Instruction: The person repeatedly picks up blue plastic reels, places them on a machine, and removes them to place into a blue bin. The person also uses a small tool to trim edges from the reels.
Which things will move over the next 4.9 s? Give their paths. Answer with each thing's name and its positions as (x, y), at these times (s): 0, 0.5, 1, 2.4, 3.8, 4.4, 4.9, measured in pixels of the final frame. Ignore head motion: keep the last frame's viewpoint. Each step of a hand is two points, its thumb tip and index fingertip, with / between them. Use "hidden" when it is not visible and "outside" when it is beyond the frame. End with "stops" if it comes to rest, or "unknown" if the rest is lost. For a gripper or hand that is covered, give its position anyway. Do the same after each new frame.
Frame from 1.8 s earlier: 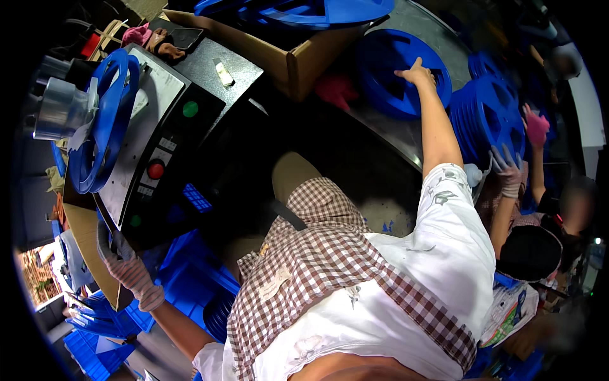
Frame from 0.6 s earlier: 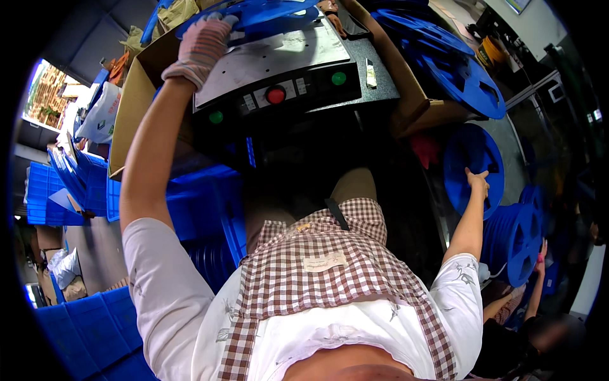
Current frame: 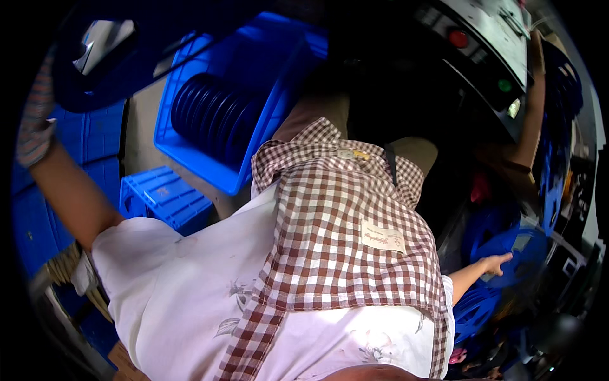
blue plastic reel: (143, 43) (215, 125) (232, 121) (232, 121) (232, 121) hidden hidden
blue reel half with hub: (514, 257) (533, 283) (554, 287) (559, 270) (559, 229) (554, 165) (565, 152)
blue plastic reel half: hidden hidden outside outside hidden (556, 137) (470, 20)
left hand: (83, 62)/(95, 32) (187, 114)/(187, 103) outside outside unknown
right hand: (513, 250)/(505, 266) (536, 288)/(543, 257) (543, 302)/(554, 268) (540, 288)/(547, 248) (544, 300)/(560, 263) (530, 145)/(517, 105) (522, 108)/(522, 75)

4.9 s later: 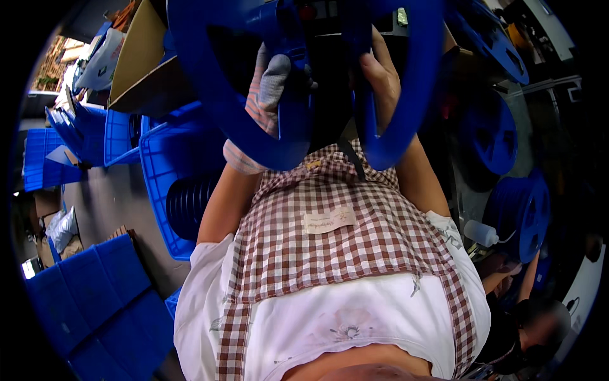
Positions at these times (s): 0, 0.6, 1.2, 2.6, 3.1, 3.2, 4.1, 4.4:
blue reel half with hub: (385, 57) (327, 86) (352, 73) outside outside stops
blue plastic reel half: (257, 52) (274, 83) (296, 79) outside outside stops
blue reel half with hub: (490, 133) (490, 133) (490, 133) (490, 133) (490, 133) (490, 133) (490, 133) (554, 112)
left hand: (290, 84)/(273, 48) (305, 87)/(284, 45) (318, 86)/(288, 43) outside (222, 26)/(186, 6) (223, 38)/(189, 20) (238, 98)/(232, 78) (256, 96)/(257, 76)
right hand: (358, 59)/(355, 24) (322, 67)/(331, 29) (328, 67)/(327, 32) unknown

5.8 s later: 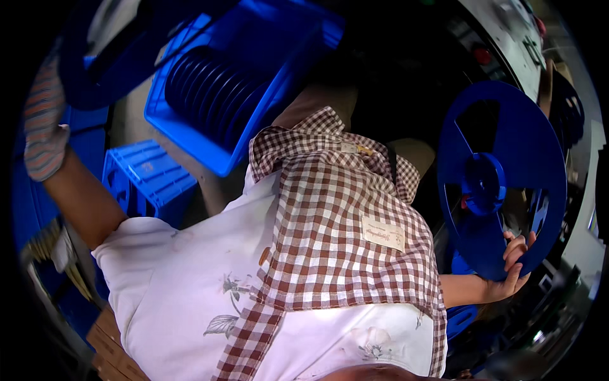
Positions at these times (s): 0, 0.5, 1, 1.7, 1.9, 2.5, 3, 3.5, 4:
blue reel half with hub: (128, 38) (208, 88) (220, 98) hidden hidden hidden hidden hidden hidden
blue plastic reel half: (147, 43) (226, 98) (231, 104) hidden hidden hidden hidden hidden hidden
blue reel half with hub: (497, 181) (471, 167) (573, 212) (515, 196) (532, 192) hidden (532, 85) (554, 165) (475, 69)
blue plastic reel half: hidden hidden hidden outside outside hidden outside (492, 81) outside
right hand: (522, 265)/(533, 234) (518, 250)/(527, 216) (517, 257)/(521, 210) (510, 286)/(491, 273) (509, 286)/(500, 261) (497, 305)/(547, 230) (462, 92)/(539, 82) (463, 117)/(489, 83) (455, 117)/(482, 71)

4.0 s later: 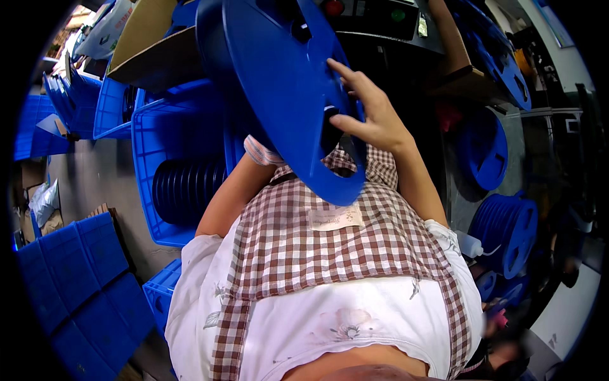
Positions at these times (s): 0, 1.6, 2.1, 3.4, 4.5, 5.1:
blue reel half with hub: (295, 86) (361, 44) outside outside outside (182, 2)
blue plastic reel half: (228, 62) (287, 51) outside outside outside (188, 7)
blue reel half with hub: (483, 149) (483, 149) (483, 149) (483, 149) (505, 117) (570, 116)
left hand: (304, 90)/(306, 63) (327, 73)/(299, 24) outside (237, 26)/(216, 3) outside (145, 12)/(143, 1)
right hand: (331, 121)/(332, 64) (349, 58)/(355, 9) outside (414, 23)/(435, 13) (523, 140)/(525, 138) (564, 197)/(560, 183)

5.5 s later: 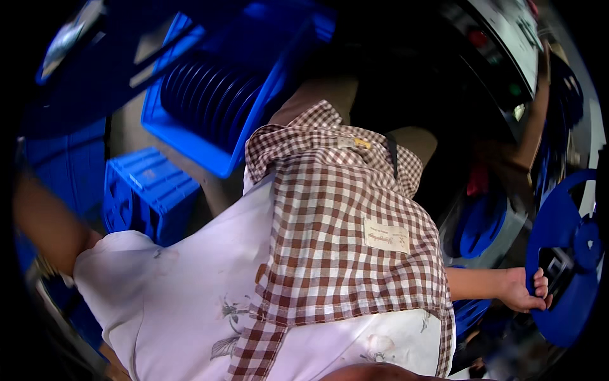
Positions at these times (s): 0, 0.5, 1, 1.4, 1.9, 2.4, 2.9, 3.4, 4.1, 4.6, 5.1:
blue reel half with hub: outside (167, 85) (209, 103) (201, 91) hidden hidden hidden hidden hidden hidden hidden
blue plastic reel half: outside (185, 90) (219, 107) (211, 97) hidden hidden hidden hidden hidden hidden hidden
blue reel half with hub: (576, 252) (565, 210) (560, 187) (438, 96) (433, 137) (402, 156) (397, 153) (559, 147) (554, 129) (564, 156) (564, 147)
blue plastic reel half: hidden hidden hidden hidden hidden hidden hidden hidden (509, 41) (522, 84) (516, 59)
right hand: (545, 309)/(549, 296) (551, 296)/(552, 284) (554, 278)/(556, 264) (505, 212)/(486, 177) (466, 210)/(424, 147) (420, 181)/(410, 163) (411, 165)/(404, 158) (535, 175)/(519, 122) (548, 107)/(546, 65) (537, 109)/(542, 68) (542, 120)/(557, 80)

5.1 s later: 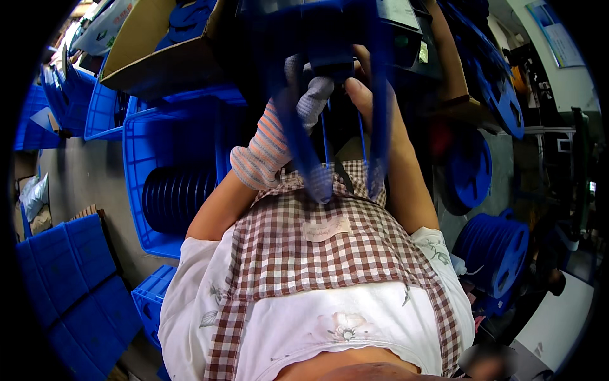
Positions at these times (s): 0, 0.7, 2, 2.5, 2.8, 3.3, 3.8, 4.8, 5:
blue reel half with hub: (376, 76) outside outside outside outside hidden hidden hidden hidden
blue plastic reel half: (290, 81) outside outside outside outside hidden hidden hidden hidden
left hand: (336, 97)/(314, 48) outside (262, 26)/outside (259, 150)/(255, 134) (235, 182)/(231, 172) (224, 194)/(224, 178) (206, 185)/(212, 169) (137, 175)/(136, 169) (136, 176)/(136, 172)
right hand: (341, 87)/(350, 38) outside (424, 49)/(448, 31) (408, 121)/(413, 108) (353, 154)/(352, 142) (358, 163)/(357, 153) (354, 164)/(353, 155) (347, 170)/(345, 159) (345, 172)/(343, 162)

